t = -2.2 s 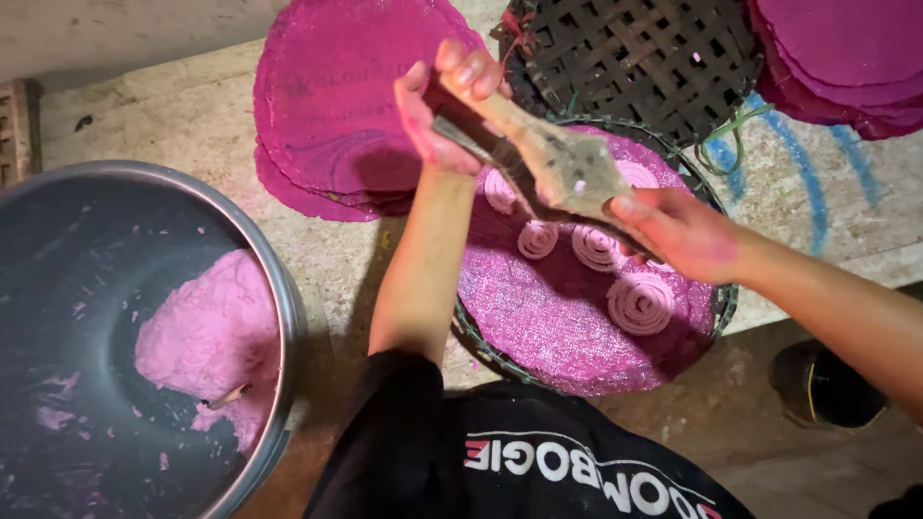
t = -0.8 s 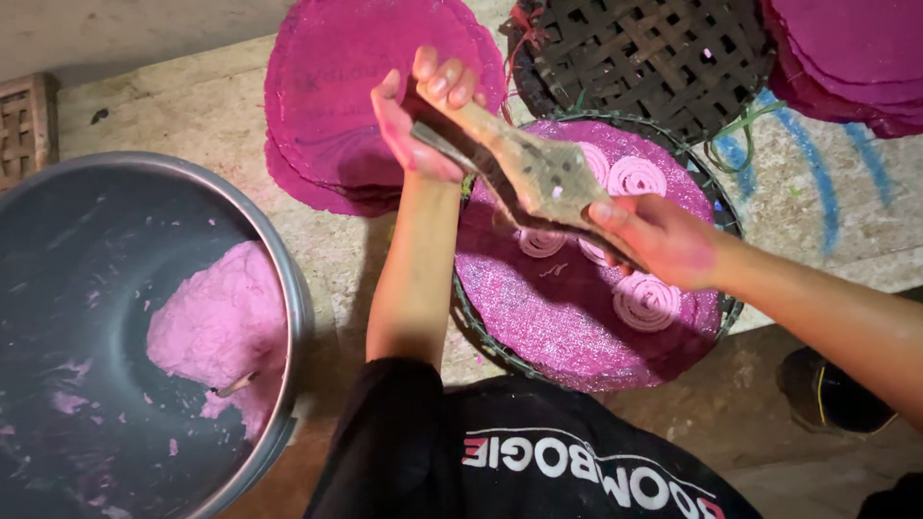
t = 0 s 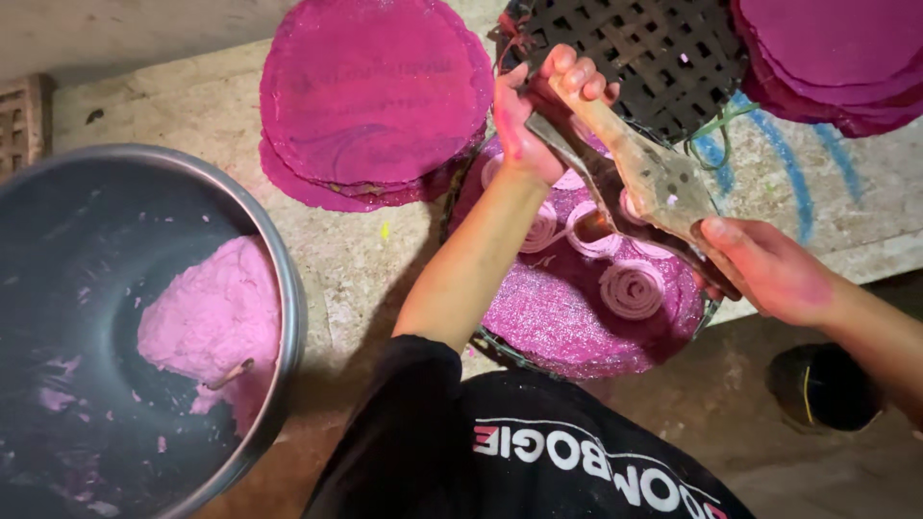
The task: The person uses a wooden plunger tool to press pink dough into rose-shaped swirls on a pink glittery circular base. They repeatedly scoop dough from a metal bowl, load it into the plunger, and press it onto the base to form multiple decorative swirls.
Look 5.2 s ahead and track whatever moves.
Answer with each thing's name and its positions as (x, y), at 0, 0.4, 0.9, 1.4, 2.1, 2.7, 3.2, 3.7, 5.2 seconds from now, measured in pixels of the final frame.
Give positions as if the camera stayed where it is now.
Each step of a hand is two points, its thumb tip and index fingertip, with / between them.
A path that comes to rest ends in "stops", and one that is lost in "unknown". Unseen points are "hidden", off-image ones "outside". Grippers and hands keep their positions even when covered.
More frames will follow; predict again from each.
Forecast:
wooden dough press with orange nozzle: (649, 187) (632, 209) (727, 227) (839, 225) (409, 297) (127, 405) (144, 377) (134, 401) (1, 413)
pink dough swirl: (535, 226) (535, 226) (544, 244) (516, 217) hidden hidden hidden hidden hidden
left hand: (524, 69)/(563, 74) (536, 204)/(553, 199) (546, 265)/(555, 232) (505, 236)/(510, 207) (269, 482)/(172, 441) outside outside outside outside
right hand: (713, 224)/(689, 266) (686, 260)/(652, 251) (769, 296)/(675, 269) (874, 295)/(739, 263) (483, 412)/(427, 428) outside (267, 504)/outside (257, 514)/outside (133, 341)/(197, 343)

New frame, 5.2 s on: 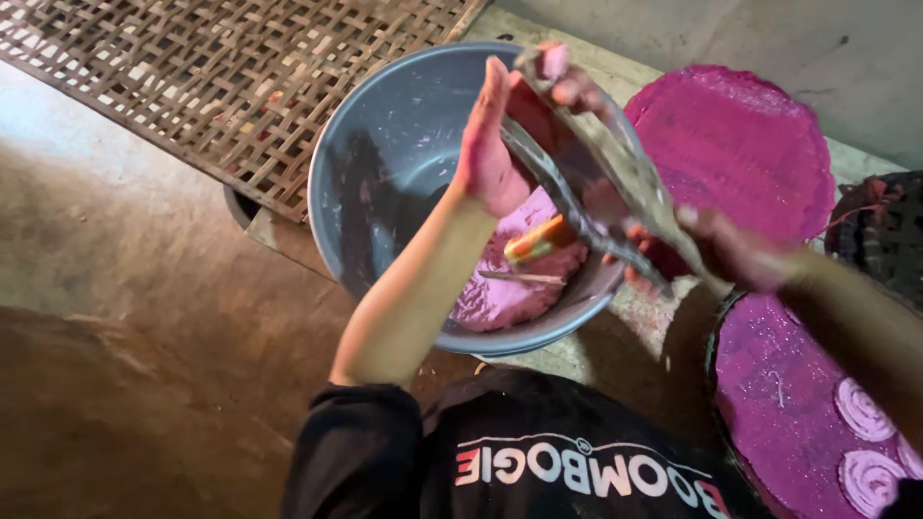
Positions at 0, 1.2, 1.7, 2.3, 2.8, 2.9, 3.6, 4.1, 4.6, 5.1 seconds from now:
wooden dough press with orange nozzle: (606, 195) (487, 154) (505, 134) (567, 430) (521, 313) (539, 302) (558, 274) (558, 273) (547, 274) (397, 216)
left hand: (484, 66)/(559, 67) (343, 114)/(346, 101) (482, 197)/(462, 156) (535, 418)/(563, 396) (454, 330)/(492, 307) (467, 344)/(524, 311) (533, 345)/(556, 301) (530, 344)/(556, 297) (525, 343)/(542, 299) (436, 259)/(391, 211)
right hand: (688, 209)/(624, 238) (526, 171)/(547, 175) (544, 184)/(545, 184) (668, 445)/(663, 397) (736, 315)/(726, 284) (736, 234)/(719, 229) (698, 318)/(701, 334) (699, 313)/(707, 330) (724, 292)/(680, 306) (553, 292)/(540, 250)

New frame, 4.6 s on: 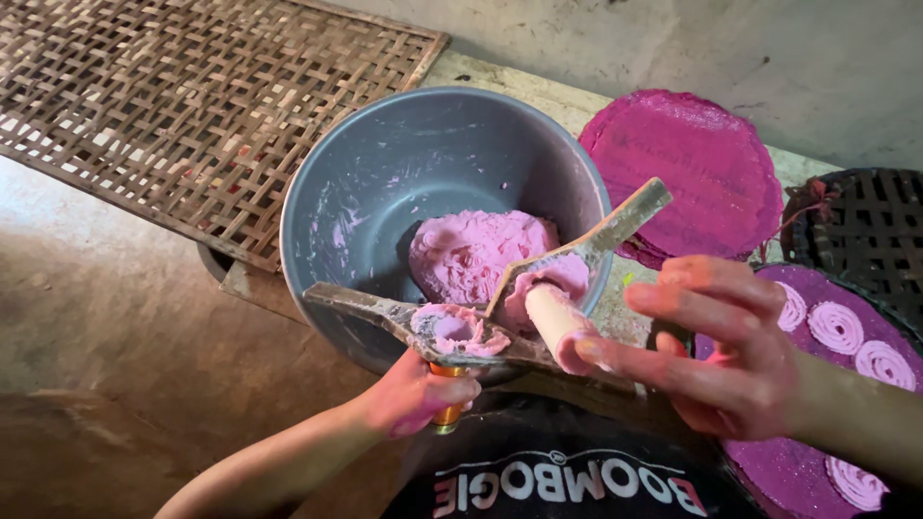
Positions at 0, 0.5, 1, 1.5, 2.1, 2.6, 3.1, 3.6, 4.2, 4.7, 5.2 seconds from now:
wooden dough press with orange nozzle: (493, 317) (339, 273) (331, 285) (336, 272) (444, 265) (417, 254) (399, 269) (395, 274) (373, 211) (388, 182) (463, 194)
flat wooden spatula stick: hidden (478, 301) (491, 322) (503, 342) (502, 264) (539, 262) (543, 247) (536, 267) (457, 223) (488, 242) (480, 279)
left hand: (476, 390)/(492, 342) (381, 311)/(332, 268) (380, 316)/(327, 280) (382, 309)/(328, 267) (465, 308)/(454, 259) (431, 292)/(425, 245) (406, 282)/(414, 242) (401, 282)/(408, 239) (387, 234)/(361, 204) (418, 218)/(402, 182) (480, 249)/(477, 217)
right hand: (642, 332)/(597, 353) (510, 329)/(495, 288) (480, 296)/(482, 291) (538, 351)/(520, 347) (533, 275)/(523, 260) (515, 295)/(501, 281) (553, 277)/(527, 254) (552, 294)/(532, 277) (480, 281)/(455, 245) (495, 268)/(490, 239) (580, 283)/(577, 208)

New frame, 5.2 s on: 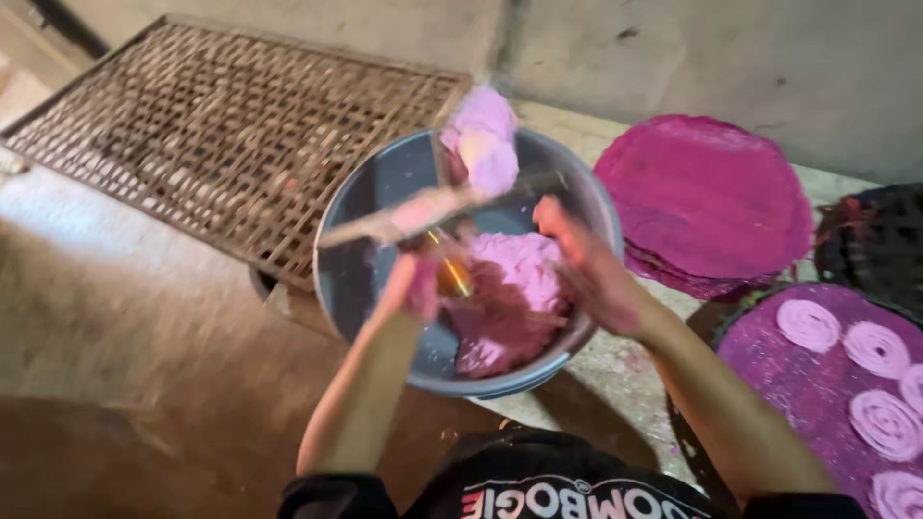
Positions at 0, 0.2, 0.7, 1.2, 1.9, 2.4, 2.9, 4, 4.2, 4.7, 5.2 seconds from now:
wooden dough press with orange nozzle: (450, 195) (714, 309) outside outside outside outside outside outside outside outside outside
left hand: (466, 244)/(465, 217) (625, 371)/(641, 341) outside outside (916, 294)/outside (905, 273)/outside (907, 255)/outside (882, 277)/(918, 283) outside outside outside
right hand: (556, 270)/(552, 201) (862, 302)/(845, 163) outside outside outside outside outside outside outside outside outside

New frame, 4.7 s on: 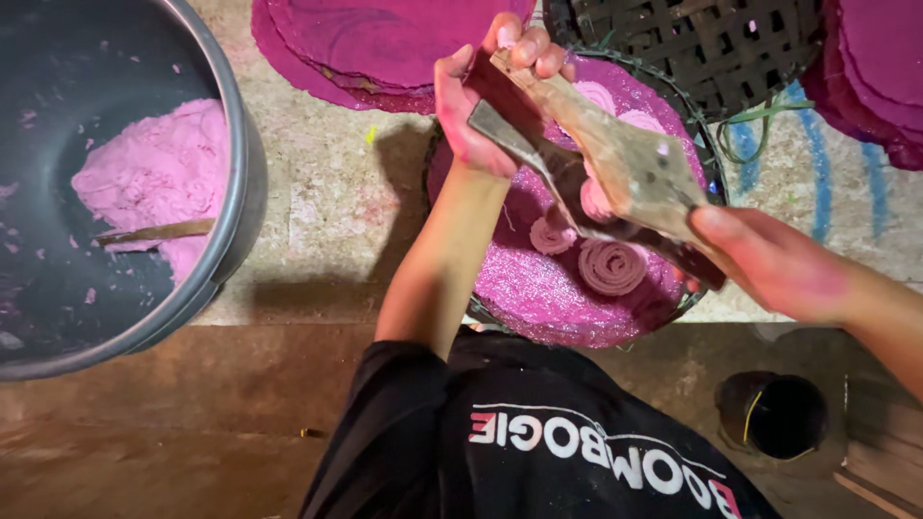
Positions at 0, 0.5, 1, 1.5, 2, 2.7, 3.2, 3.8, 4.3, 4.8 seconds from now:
wooden dough press with orange nozzle: (623, 176) (717, 201) (713, 184) (647, 184) (804, 245) (827, 246) (685, 201) (702, 209) (592, 190) (563, 171)
round woven tray with glittery pink mesh: (577, 199) (577, 199) (577, 199) (577, 199) (577, 199) (577, 199) (577, 199) (559, 204) stops
small pink dough swirl: (552, 234) (552, 234) (552, 234) (552, 234) (503, 226) (347, 206) hidden hidden hidden hidden
left hand: (463, 44)/(506, 40) (536, 37)/(599, 43) (538, 14)/(581, 35) (486, 92)/(520, 79) (504, 235)/(514, 214) (352, 227)/(327, 199) (274, 170)/(290, 123) (420, 169)/(416, 135) (397, 153)/(425, 94) (413, 53)/(447, 60)
right hand: (718, 215)/(675, 242) (829, 255)/(763, 291) (814, 231)/(751, 264) (744, 230)/(702, 262) (902, 352)/(764, 239) (901, 343)/(763, 281) (741, 269)/(687, 249) (770, 276)/(686, 275) (646, 235)/(605, 278) (621, 197)/(610, 251)

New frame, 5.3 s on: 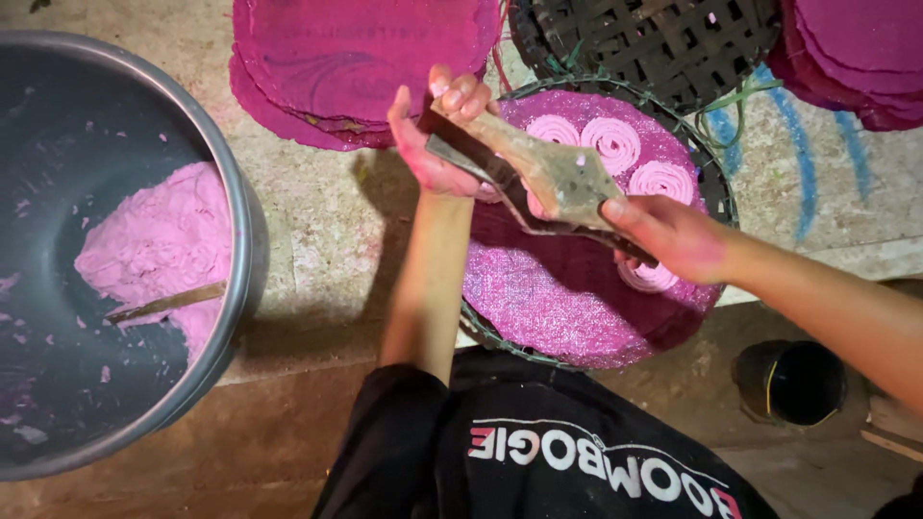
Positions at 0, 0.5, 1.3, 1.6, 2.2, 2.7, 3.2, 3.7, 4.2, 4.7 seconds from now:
wooden dough press with orange nozzle: (562, 182) (570, 175) (568, 164) (552, 207) (578, 153) (541, 212) (633, 176) (687, 193) (639, 178) (673, 152)
left hand: (402, 93)/(436, 97) (407, 79)/(448, 84) (401, 60)/(443, 69) (376, 106)/(420, 108) (413, 48)/(457, 57) (364, 113)/(406, 119) (486, 64)/(533, 74) (555, 137)/(570, 132) (554, 204)/(576, 162) (535, 210)/(536, 170)
right hand: (616, 205)/(620, 250) (622, 198)/(610, 227) (619, 184)/(612, 220) (608, 219)/(611, 278) (633, 175)/(636, 224) (592, 225)/(601, 281) (693, 208)/(679, 252) (759, 240)/(735, 277) (693, 213)/(680, 244) (728, 196)/(681, 231)

